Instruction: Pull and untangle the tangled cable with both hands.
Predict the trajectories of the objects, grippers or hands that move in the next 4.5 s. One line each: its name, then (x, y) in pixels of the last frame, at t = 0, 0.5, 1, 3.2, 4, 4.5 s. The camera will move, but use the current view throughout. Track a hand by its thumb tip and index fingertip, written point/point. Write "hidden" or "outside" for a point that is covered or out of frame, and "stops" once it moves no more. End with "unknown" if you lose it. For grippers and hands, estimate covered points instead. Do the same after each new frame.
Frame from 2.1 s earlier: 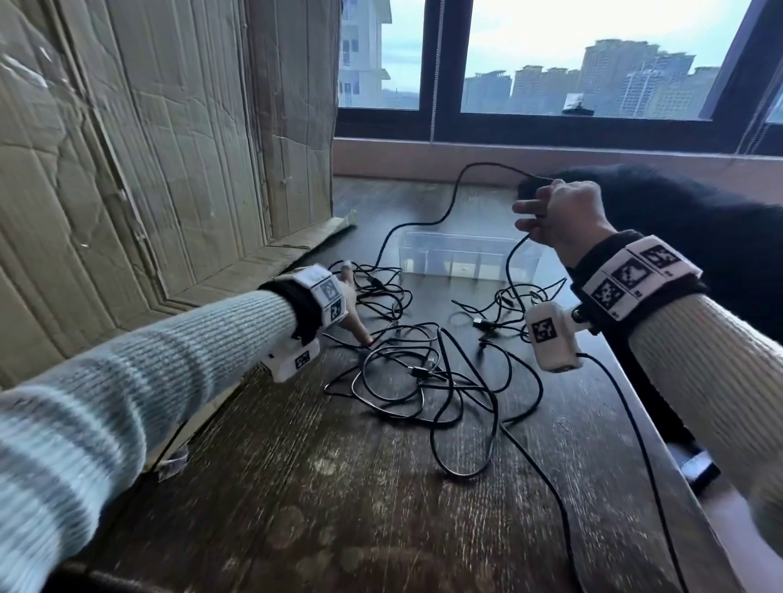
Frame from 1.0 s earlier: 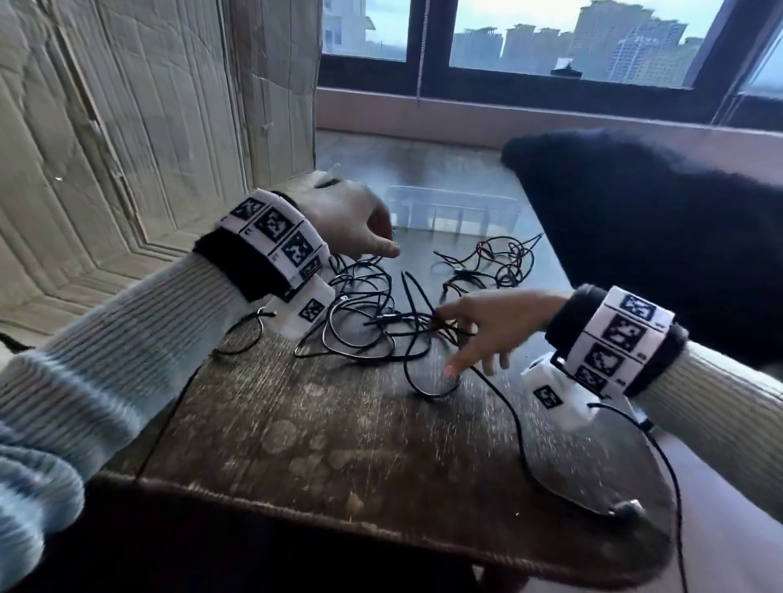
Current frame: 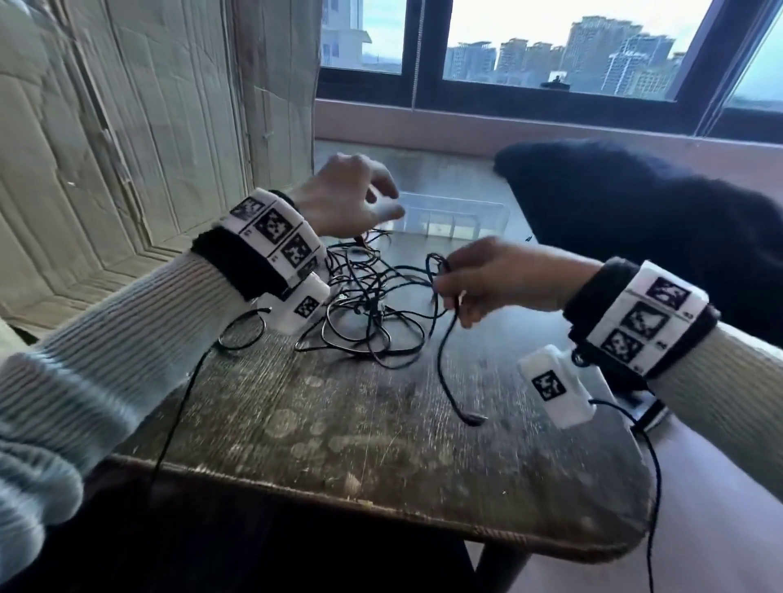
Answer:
thick black cable: (438, 300) (425, 217) (419, 185) hidden (388, 199) (390, 243)
left hand: (405, 210)/(394, 199) (389, 110)/(398, 130) outside/(354, 14) unknown
right hand: (438, 288)/(440, 299) (458, 89)/(472, 124) (433, 228)/(432, 239) unknown

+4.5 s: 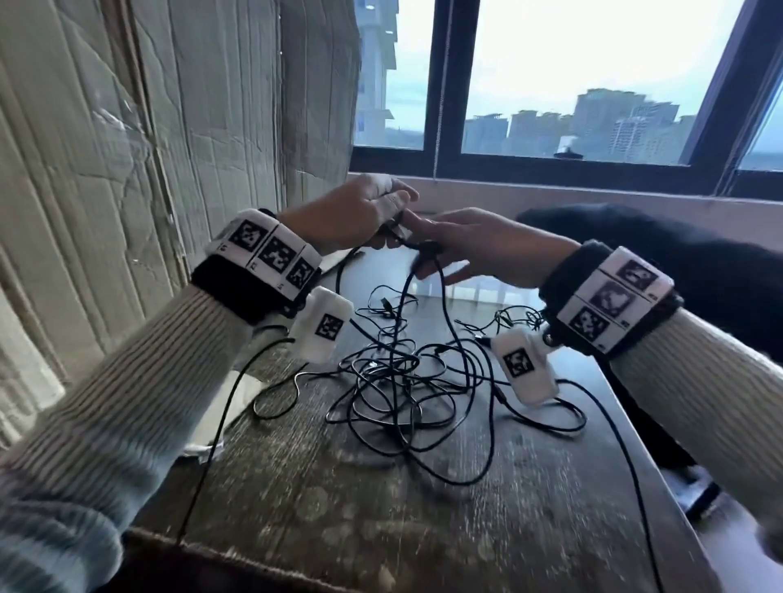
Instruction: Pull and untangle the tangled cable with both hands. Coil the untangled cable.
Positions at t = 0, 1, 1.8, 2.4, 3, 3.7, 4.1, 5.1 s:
thick black cable: (422, 318) (472, 312) (484, 317) (464, 340) (481, 314) (450, 325) (483, 300) (404, 249)
left hand: (407, 198)/(415, 205) (375, 127)/(397, 149) (444, 193)/(440, 230) (375, 151)/(399, 169) (449, 223)/(438, 242) (418, 165)/(423, 185) (416, 169)/(426, 248) (380, 161)/(407, 183)
right hand: (411, 225)/(406, 249) (443, 235)/(424, 248) (477, 183)/(479, 210) (414, 275)/(399, 284) (458, 186)/(455, 195) (406, 262)/(405, 275) (410, 228)/(418, 250) (410, 263)/(402, 261)

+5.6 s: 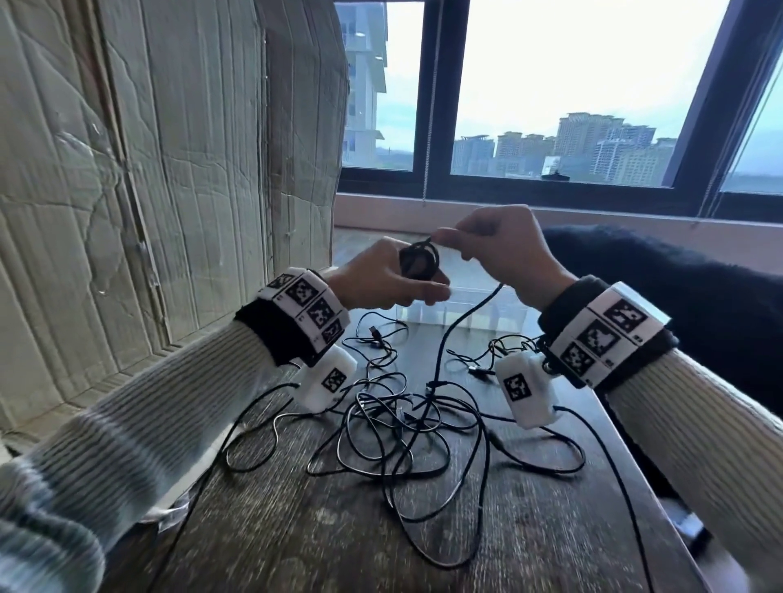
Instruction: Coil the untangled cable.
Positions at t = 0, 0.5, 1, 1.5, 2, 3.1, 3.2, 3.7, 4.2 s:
thick black cable: (422, 267) (401, 256) (405, 280) (394, 273) (408, 290) (374, 257) (384, 275) (399, 264) (405, 263)
left hand: (447, 277)/(435, 289) (378, 211)/(415, 227) (399, 228)/(423, 290) (400, 251)/(417, 274) (422, 270)/(434, 298) (368, 216)/(386, 246) (367, 226)/(403, 272) (396, 228)/(415, 250) (394, 223)/(419, 238)
right hand: (436, 227)/(448, 238) (424, 288)/(422, 289) (417, 270)/(418, 268) (440, 286)/(419, 283) (453, 257)/(436, 284) (406, 332)/(403, 347) (428, 282)/(419, 295) (461, 276)/(445, 278) (436, 307)/(416, 290)

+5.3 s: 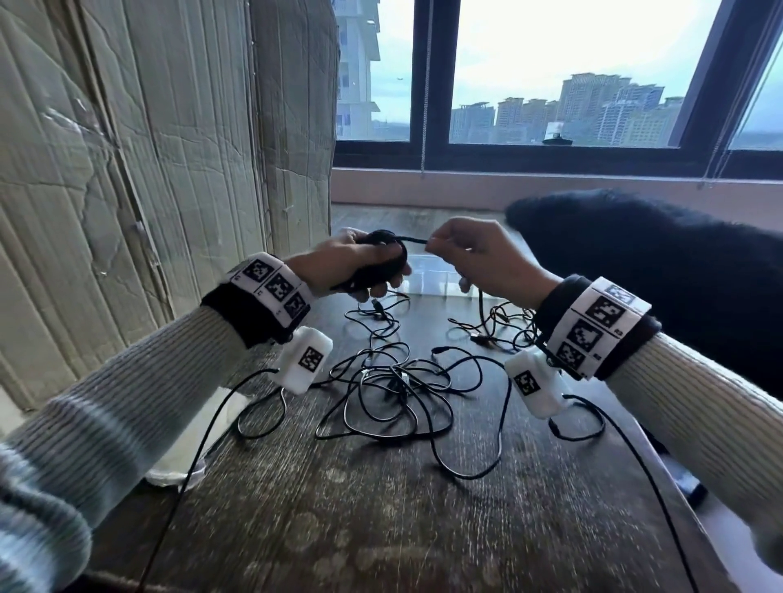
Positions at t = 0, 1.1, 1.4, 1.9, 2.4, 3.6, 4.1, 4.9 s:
thick black cable: (382, 259) (402, 256) (413, 263) (418, 276) (380, 225) (410, 257) (408, 254) (422, 240)
left hand: (403, 251)/(404, 272) (395, 212)/(415, 262) (445, 275)/(436, 281) (439, 224)/(438, 257) (402, 202)/(403, 210) (402, 190)/(431, 244) (401, 214)/(405, 250) (396, 205)/(409, 249)
right hand: (428, 243)/(427, 248) (409, 270)/(404, 269) (424, 239)/(423, 241) (431, 246)/(423, 257) (437, 285)/(417, 266) (441, 243)/(431, 240) (422, 280)/(411, 299) (416, 257)/(447, 239)

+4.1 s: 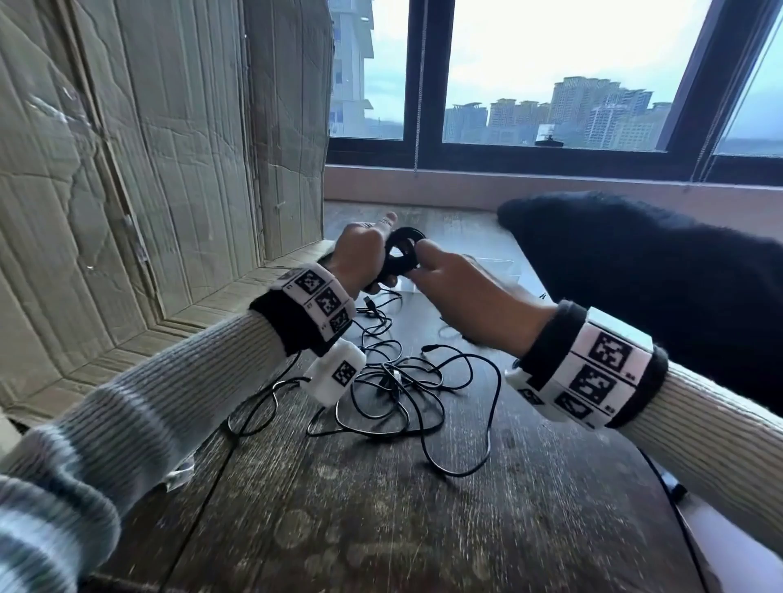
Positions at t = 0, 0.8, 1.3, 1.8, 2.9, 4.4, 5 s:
thick black cable: (401, 252) (416, 238) (421, 247) (408, 241) (392, 249) (399, 262) (408, 256)
left hand: (395, 212)/(399, 248) (390, 203)/(403, 247) (406, 211)/(422, 245) (391, 216)/(412, 234) (387, 223)/(393, 233) (386, 245)/(392, 243) (395, 246)/(391, 240)
right hand: (415, 279)/(404, 298) (410, 256)/(440, 238) (414, 248)/(447, 241) (428, 252)/(428, 233) (402, 243)/(411, 234) (399, 245)/(406, 238) (400, 267)/(409, 244)

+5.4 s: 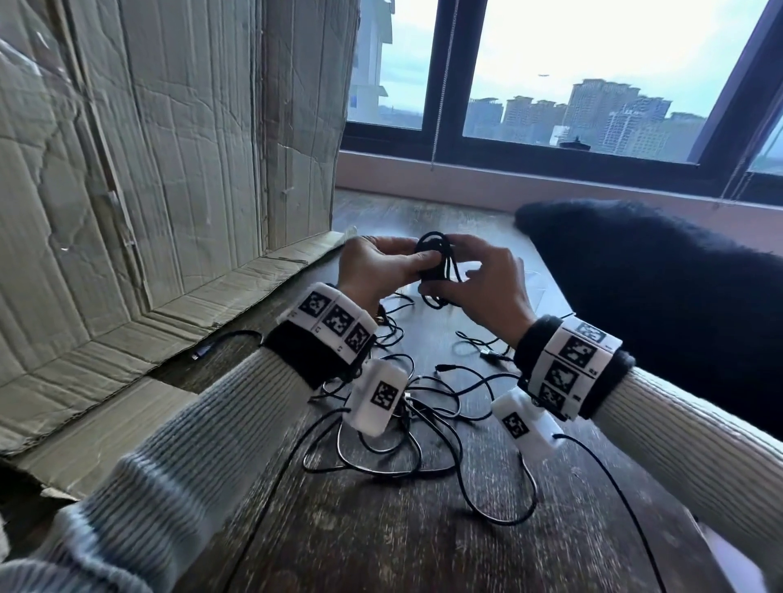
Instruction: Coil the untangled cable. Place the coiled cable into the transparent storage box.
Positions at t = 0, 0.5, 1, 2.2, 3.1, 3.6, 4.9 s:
thick black cable: (436, 268) (433, 273) (532, 268) (522, 204) (518, 267) (511, 278) (475, 286)
thin black cable: (410, 422) (410, 422) (410, 422) (409, 390) (407, 395) stops
transparent plastic storage box: (462, 287) (462, 287) (462, 287) (462, 287) (462, 287) (455, 278) (435, 291)
left hand: (444, 256)/(425, 248) (431, 267)/(417, 259) (409, 256)/(405, 244) (393, 289)/(399, 299) (393, 292)/(398, 300) (394, 292)/(399, 301) (377, 280)/(368, 274)
right hand: (418, 283)/(434, 236) (418, 283)/(421, 256) (523, 272)/(531, 253) (503, 208)/(523, 200) (507, 278)/(524, 265) (513, 282)/(516, 281) (481, 295)/(479, 296)

